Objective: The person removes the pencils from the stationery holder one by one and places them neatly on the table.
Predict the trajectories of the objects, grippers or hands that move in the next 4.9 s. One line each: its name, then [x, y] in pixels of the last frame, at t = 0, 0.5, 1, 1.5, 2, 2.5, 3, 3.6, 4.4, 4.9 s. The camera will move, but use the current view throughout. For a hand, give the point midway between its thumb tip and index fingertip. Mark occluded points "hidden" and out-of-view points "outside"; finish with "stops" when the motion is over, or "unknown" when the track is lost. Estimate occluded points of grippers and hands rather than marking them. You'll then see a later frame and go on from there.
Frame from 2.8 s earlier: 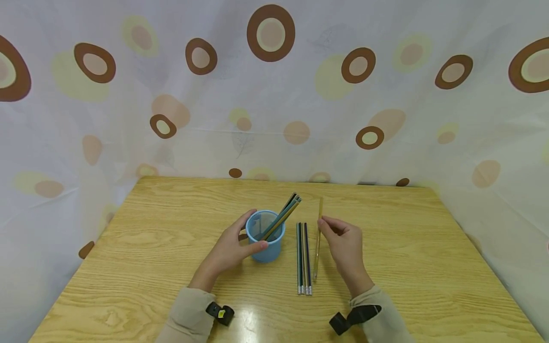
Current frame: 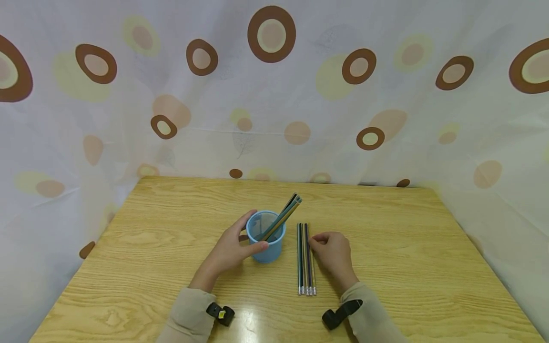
right hand: [315, 238] [315, 238] [316, 236] [316, 232] [313, 225] [310, 220] [303, 218] [297, 219] [290, 220] [289, 220]

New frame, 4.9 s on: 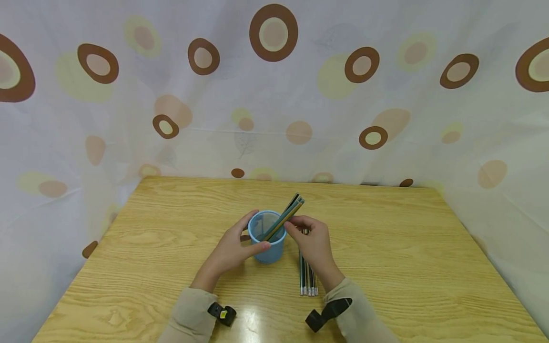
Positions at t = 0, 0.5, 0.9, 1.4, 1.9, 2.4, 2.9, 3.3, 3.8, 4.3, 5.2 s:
teal pencil: [286, 219] [290, 218] [294, 217] [298, 215] [305, 211] [310, 208] [315, 204] [321, 204] [323, 211] [324, 220] [323, 233]
right hand: [291, 220] [295, 219] [300, 216] [305, 213] [311, 210] [315, 206] [321, 202] [325, 201] [329, 205] [329, 211] [327, 219]

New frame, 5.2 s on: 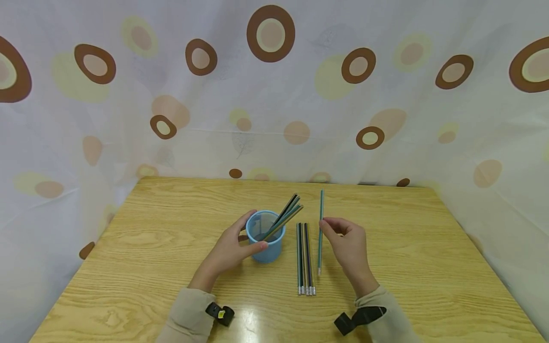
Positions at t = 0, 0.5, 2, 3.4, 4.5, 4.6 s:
teal pencil: [321, 232] [320, 240] [316, 252] [315, 259] [316, 265] [316, 265]
right hand: [324, 219] [323, 225] [320, 237] [319, 242] [317, 236] [316, 235]

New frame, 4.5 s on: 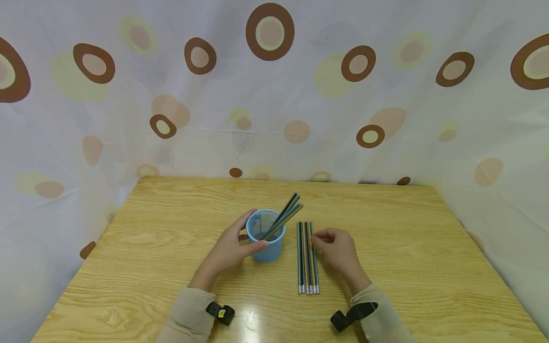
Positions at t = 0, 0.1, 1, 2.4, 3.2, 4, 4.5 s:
golden-brown pencil: [281, 223] [281, 223] [281, 223] [281, 223] [282, 224] [289, 222] [292, 220]
right hand: [317, 235] [316, 234] [310, 222] [292, 221] [289, 222] [296, 219] [301, 216]

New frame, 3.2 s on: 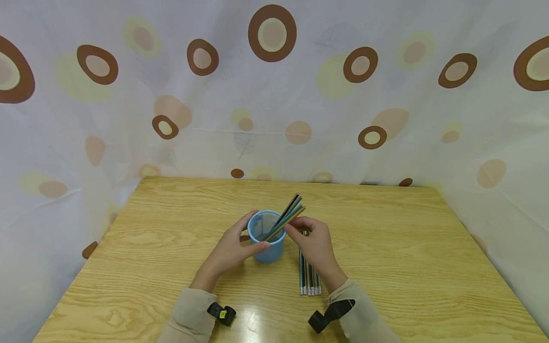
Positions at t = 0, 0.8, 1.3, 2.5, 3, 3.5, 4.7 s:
golden-brown pencil: [284, 225] [290, 222] [294, 221] [312, 209] [321, 208] [325, 214] [328, 227]
right hand: [291, 223] [298, 220] [302, 217] [319, 208] [327, 205] [330, 208] [332, 215]

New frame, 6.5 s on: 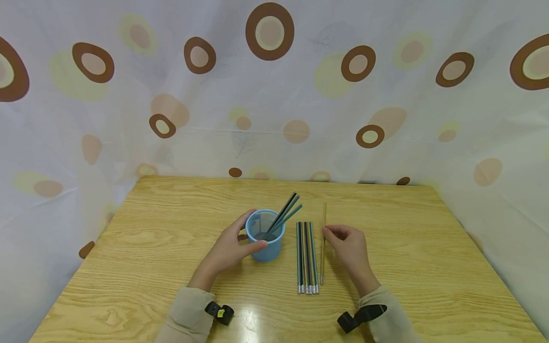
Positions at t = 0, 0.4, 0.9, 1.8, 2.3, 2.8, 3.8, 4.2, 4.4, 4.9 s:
golden-brown pencil: [323, 244] [321, 248] [320, 251] [318, 254] stops
right hand: [327, 227] [325, 230] [323, 232] [321, 238] [321, 238] [320, 239] [322, 238] [322, 235] [322, 234] [321, 228]

